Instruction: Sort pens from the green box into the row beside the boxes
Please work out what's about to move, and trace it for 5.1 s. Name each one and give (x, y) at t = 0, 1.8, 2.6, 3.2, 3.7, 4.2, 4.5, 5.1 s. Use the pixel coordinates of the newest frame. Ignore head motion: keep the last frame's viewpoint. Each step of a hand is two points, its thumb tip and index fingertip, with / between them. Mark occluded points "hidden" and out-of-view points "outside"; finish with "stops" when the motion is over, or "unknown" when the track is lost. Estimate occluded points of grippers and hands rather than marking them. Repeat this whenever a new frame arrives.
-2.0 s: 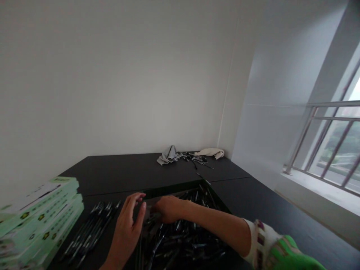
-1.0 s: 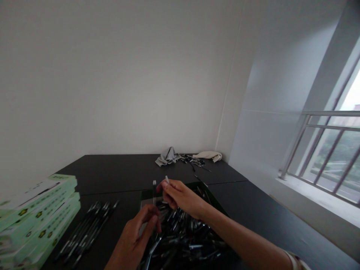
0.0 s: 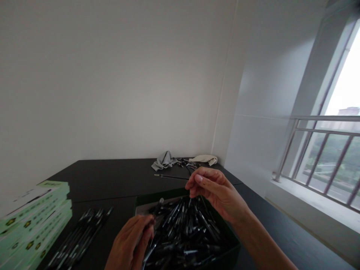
black gel pen: (156, 213) hidden (146, 203) (130, 197) stops
thin pen refill: (175, 178) (185, 178) hidden hidden hidden hidden hidden hidden
right hand: (194, 176)/(191, 182) (179, 191)/(174, 198) (169, 231)/(163, 228) (157, 229)/(158, 222) (151, 238)/(148, 235) (164, 209)/(158, 208) (157, 219)/(153, 217) (173, 209)/(171, 209)

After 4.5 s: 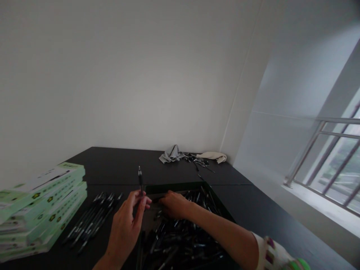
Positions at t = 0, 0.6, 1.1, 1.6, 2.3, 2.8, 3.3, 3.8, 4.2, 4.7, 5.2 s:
black gel pen: (141, 185) (141, 185) (142, 185) (142, 186) (139, 185) (137, 183) (139, 183) (138, 182) (141, 181) (162, 199) (161, 197)
clear pen cap: hidden hidden hidden hidden hidden hidden hidden hidden (161, 189) (173, 183) (174, 183)
left hand: (146, 199)/(146, 196) (146, 199)/(146, 197) (145, 200)/(146, 198) (145, 200)/(146, 197) (142, 199)/(144, 196) (139, 197)/(142, 195) (140, 197)/(142, 196) (138, 196)/(140, 196) (140, 197)/(143, 195) (155, 212)/(160, 208) (154, 209)/(159, 208)
right hand: (165, 210)/(161, 207) (181, 202)/(179, 201) (170, 203)/(166, 198) (169, 205)/(165, 202) (166, 185)/(165, 186) (170, 191)/(171, 197) (163, 207)/(162, 205) (161, 209)/(158, 206) (161, 194)/(162, 192) (171, 188)/(172, 185) (173, 184)/(173, 183)

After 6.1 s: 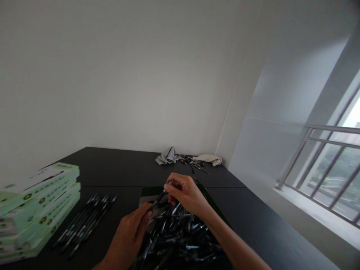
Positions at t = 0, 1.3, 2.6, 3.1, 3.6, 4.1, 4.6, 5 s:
black gel pen: (157, 201) (143, 193) (144, 191) stops
clear pen cap: (167, 188) (146, 174) (146, 175) (146, 174) (146, 175) (146, 174) (147, 174) (149, 176)
left hand: (152, 213)/(155, 217) (145, 204)/(147, 208) (144, 205)/(146, 209) (143, 205)/(146, 208) (143, 205)/(146, 208) (143, 205)/(146, 208) (143, 204)/(146, 209) (144, 205)/(147, 211)
right hand: (165, 185)/(168, 191) (158, 223)/(153, 215) (146, 266)/(140, 263) (151, 247)/(148, 247) (152, 227)/(151, 226) (157, 253)/(155, 251) (161, 254)/(159, 253) (161, 244)/(157, 245)

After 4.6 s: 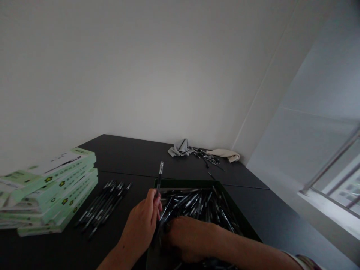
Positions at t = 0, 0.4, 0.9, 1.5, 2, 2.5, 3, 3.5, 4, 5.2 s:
black gel pen: (159, 184) (161, 185) (171, 196) (186, 207) (185, 208) (184, 209) (187, 212) stops
clear pen cap: (161, 167) (164, 169) (182, 183) (205, 204) (203, 205) (199, 206) (202, 207) (202, 204) (203, 199) (203, 203)
left hand: (158, 199)/(161, 204) (159, 200)/(162, 206) (164, 205)/(169, 205) (168, 214)/(173, 206) (170, 216)/(175, 210) (170, 217)/(177, 211) (173, 224)/(180, 216) (177, 224)/(184, 217) (181, 224)/(186, 222) (181, 230)/(187, 220)
right hand: (177, 253)/(173, 250) (177, 244)/(173, 243) (194, 230)/(188, 230) (213, 211)/(211, 208) (208, 209)/(208, 206) (207, 210)/(205, 208) (212, 207)/(209, 207) (211, 199)/(203, 201) (213, 195)/(204, 200) (212, 199)/(202, 204)

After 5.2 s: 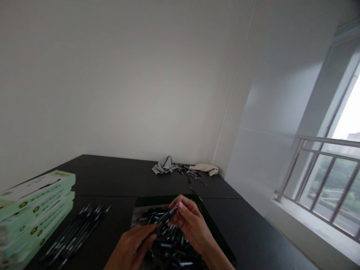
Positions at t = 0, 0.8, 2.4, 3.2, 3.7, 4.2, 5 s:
black gel pen: (162, 221) (164, 221) (91, 230) (96, 224) stops
left hand: (155, 237)/(162, 229) (155, 237)/(161, 225) (85, 189)/(83, 180) (140, 213)/(141, 206) (141, 214)/(142, 205) (143, 214)/(146, 209) (142, 214)/(144, 206)
right hand: (178, 202)/(171, 208) (182, 202)/(172, 212) (84, 215)/(83, 219) (170, 245)/(164, 240) (149, 243)/(143, 235) (158, 222)/(157, 221) (168, 213)/(169, 212)

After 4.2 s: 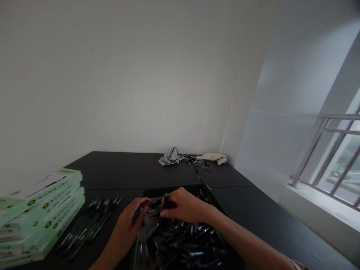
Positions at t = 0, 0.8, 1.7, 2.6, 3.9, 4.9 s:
clear pen cap: hidden hidden hidden hidden (176, 188) (125, 199)
left hand: (148, 208)/(151, 203) (147, 207)/(149, 199) (141, 209)/(147, 200) (140, 208)/(146, 199) (138, 201)/(139, 198) (124, 194)/(124, 194)
right hand: (162, 216)/(162, 215) (174, 205)/(175, 204) (160, 208)/(156, 205) unknown

